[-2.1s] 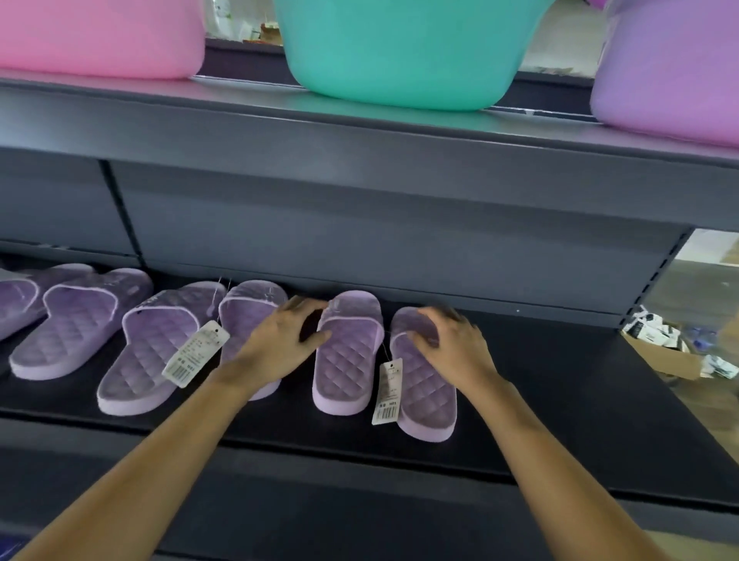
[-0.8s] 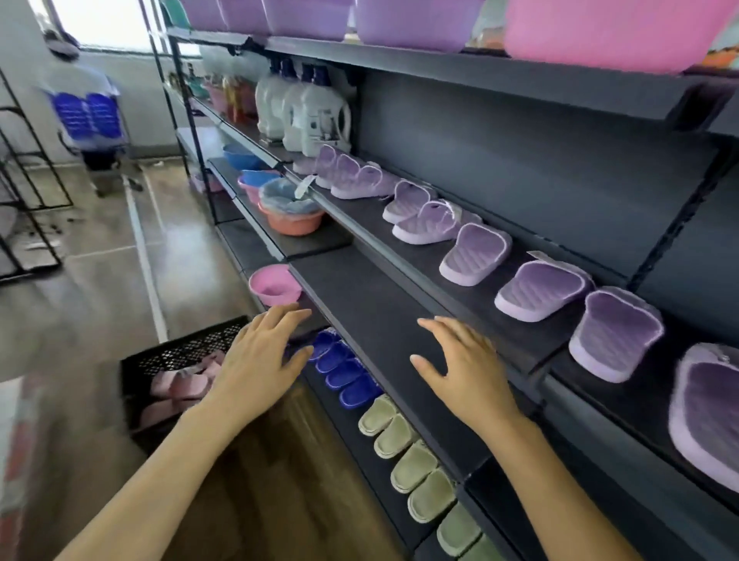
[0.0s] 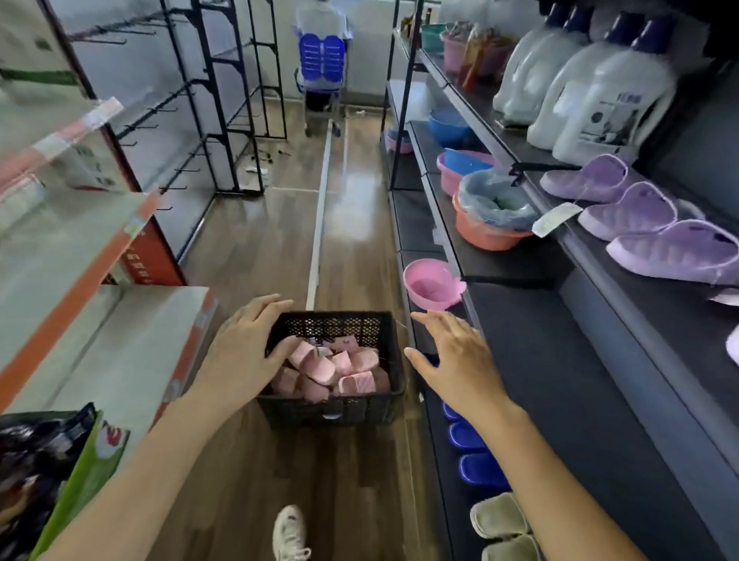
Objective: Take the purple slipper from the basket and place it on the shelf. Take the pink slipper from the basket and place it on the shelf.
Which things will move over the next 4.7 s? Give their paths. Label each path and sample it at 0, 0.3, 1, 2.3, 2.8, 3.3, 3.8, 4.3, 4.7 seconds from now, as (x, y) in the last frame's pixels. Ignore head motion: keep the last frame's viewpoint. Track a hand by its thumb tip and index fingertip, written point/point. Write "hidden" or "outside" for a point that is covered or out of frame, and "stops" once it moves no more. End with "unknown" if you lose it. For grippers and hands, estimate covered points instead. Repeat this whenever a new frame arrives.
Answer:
pink quilted slipper: (312, 362) (312, 362) (312, 362) (314, 363) (317, 342) (298, 353) (295, 364) (296, 358) (293, 321)
pink quilted slipper: (342, 345) (342, 345) (342, 345) (342, 345) (342, 345) (342, 345) (340, 343) (342, 336) (344, 312)
left hand: (291, 337)/(291, 302) (261, 267)/(262, 244) (280, 293)/(279, 282) (286, 373)/(284, 366) (313, 323)/(309, 316) (294, 343)/(293, 342) (286, 349)/(289, 348) (286, 348)/(291, 344) (288, 317)/(289, 314)
right hand: (406, 346)/(411, 309) (360, 276)/(366, 253) (343, 282)/(346, 272) (320, 347)/(310, 338) (326, 333)/(323, 320) (320, 350)/(312, 337) (343, 340)/(348, 336) (341, 338)/(343, 335) (343, 308)/(348, 308)

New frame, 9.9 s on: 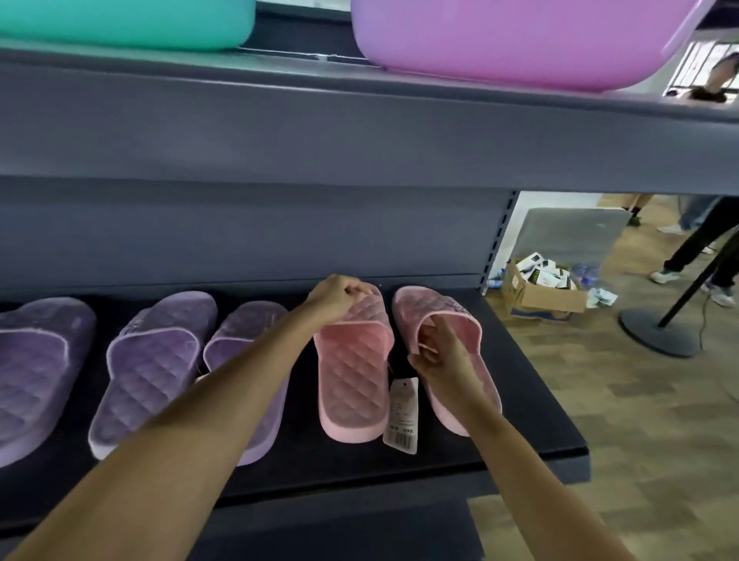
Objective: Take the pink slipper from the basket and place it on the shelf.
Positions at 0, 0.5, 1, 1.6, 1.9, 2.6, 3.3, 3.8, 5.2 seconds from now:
pink quilted slipper: (446, 350) (442, 364) (407, 416) hidden hidden hidden hidden hidden hidden
left hand: (358, 294)/(370, 297) (319, 314)/(307, 299) outside unknown
right hand: (409, 359)/(418, 325) (404, 342)/(410, 314) (157, 452)/(161, 389) outside unknown

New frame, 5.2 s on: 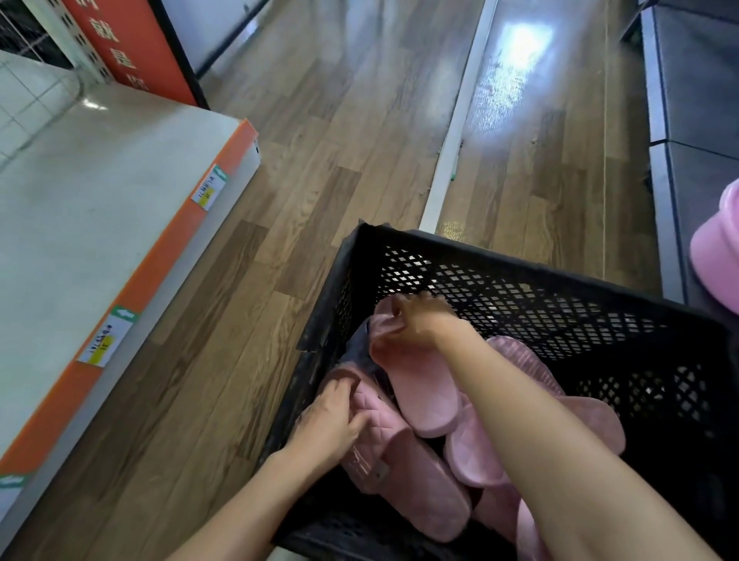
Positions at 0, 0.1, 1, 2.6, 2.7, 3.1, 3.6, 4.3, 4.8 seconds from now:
pink quilted slipper: (393, 455) (392, 453) (458, 414) hidden hidden hidden hidden hidden hidden
pink quilted slipper: (413, 368) (418, 368) (692, 442) hidden hidden hidden hidden hidden hidden
left hand: (371, 405)/(359, 372) (374, 408)/(357, 386) (481, 381)/(478, 379) unknown
right hand: (387, 325)/(397, 305) (400, 317)/(407, 295) (701, 455)/(717, 293) unknown

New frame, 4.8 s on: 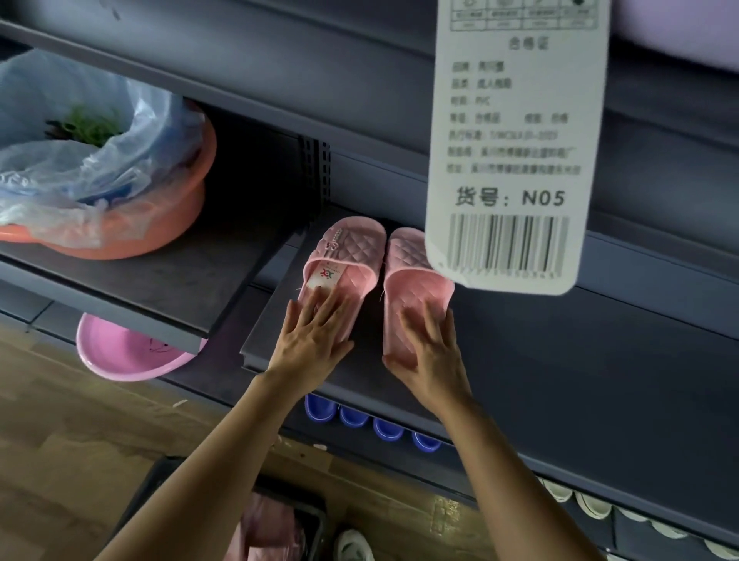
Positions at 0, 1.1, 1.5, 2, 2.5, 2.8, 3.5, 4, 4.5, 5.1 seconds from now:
right hand: (383, 357)/(400, 303) outside outside outside outside/(254, 545) outside outside outside outside outside

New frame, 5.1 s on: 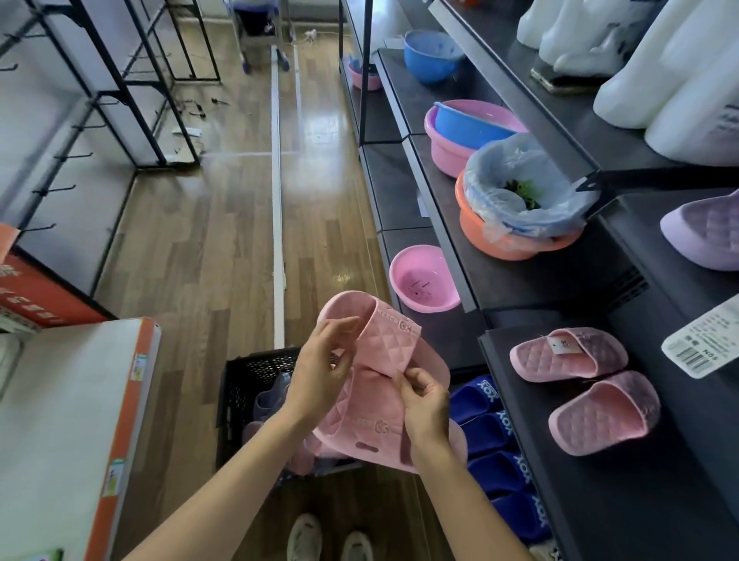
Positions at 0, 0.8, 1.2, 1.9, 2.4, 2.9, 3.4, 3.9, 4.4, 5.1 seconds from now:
pink quilted slipper: (386, 340) (399, 330) (411, 334) outside outside outside outside outside outside hidden
pink quilted slipper: (372, 419) (368, 402) (361, 393) (488, 483) outside (590, 523) (604, 526) (626, 504) stops
left hand: (352, 346)/(360, 320) (344, 373)/(350, 364) (350, 350)/(360, 342) (517, 450)/(521, 445) (653, 540)/(665, 552) (648, 497)/(662, 511) outside/(675, 523) (646, 541)/(697, 499) (538, 460)/(561, 420) (294, 385)/(297, 355)
right hand: (393, 369)/(390, 373) (392, 358)/(390, 359) (405, 362)/(401, 367) outside outside outside outside outside (567, 521)/(621, 497) (363, 403)/(380, 367)

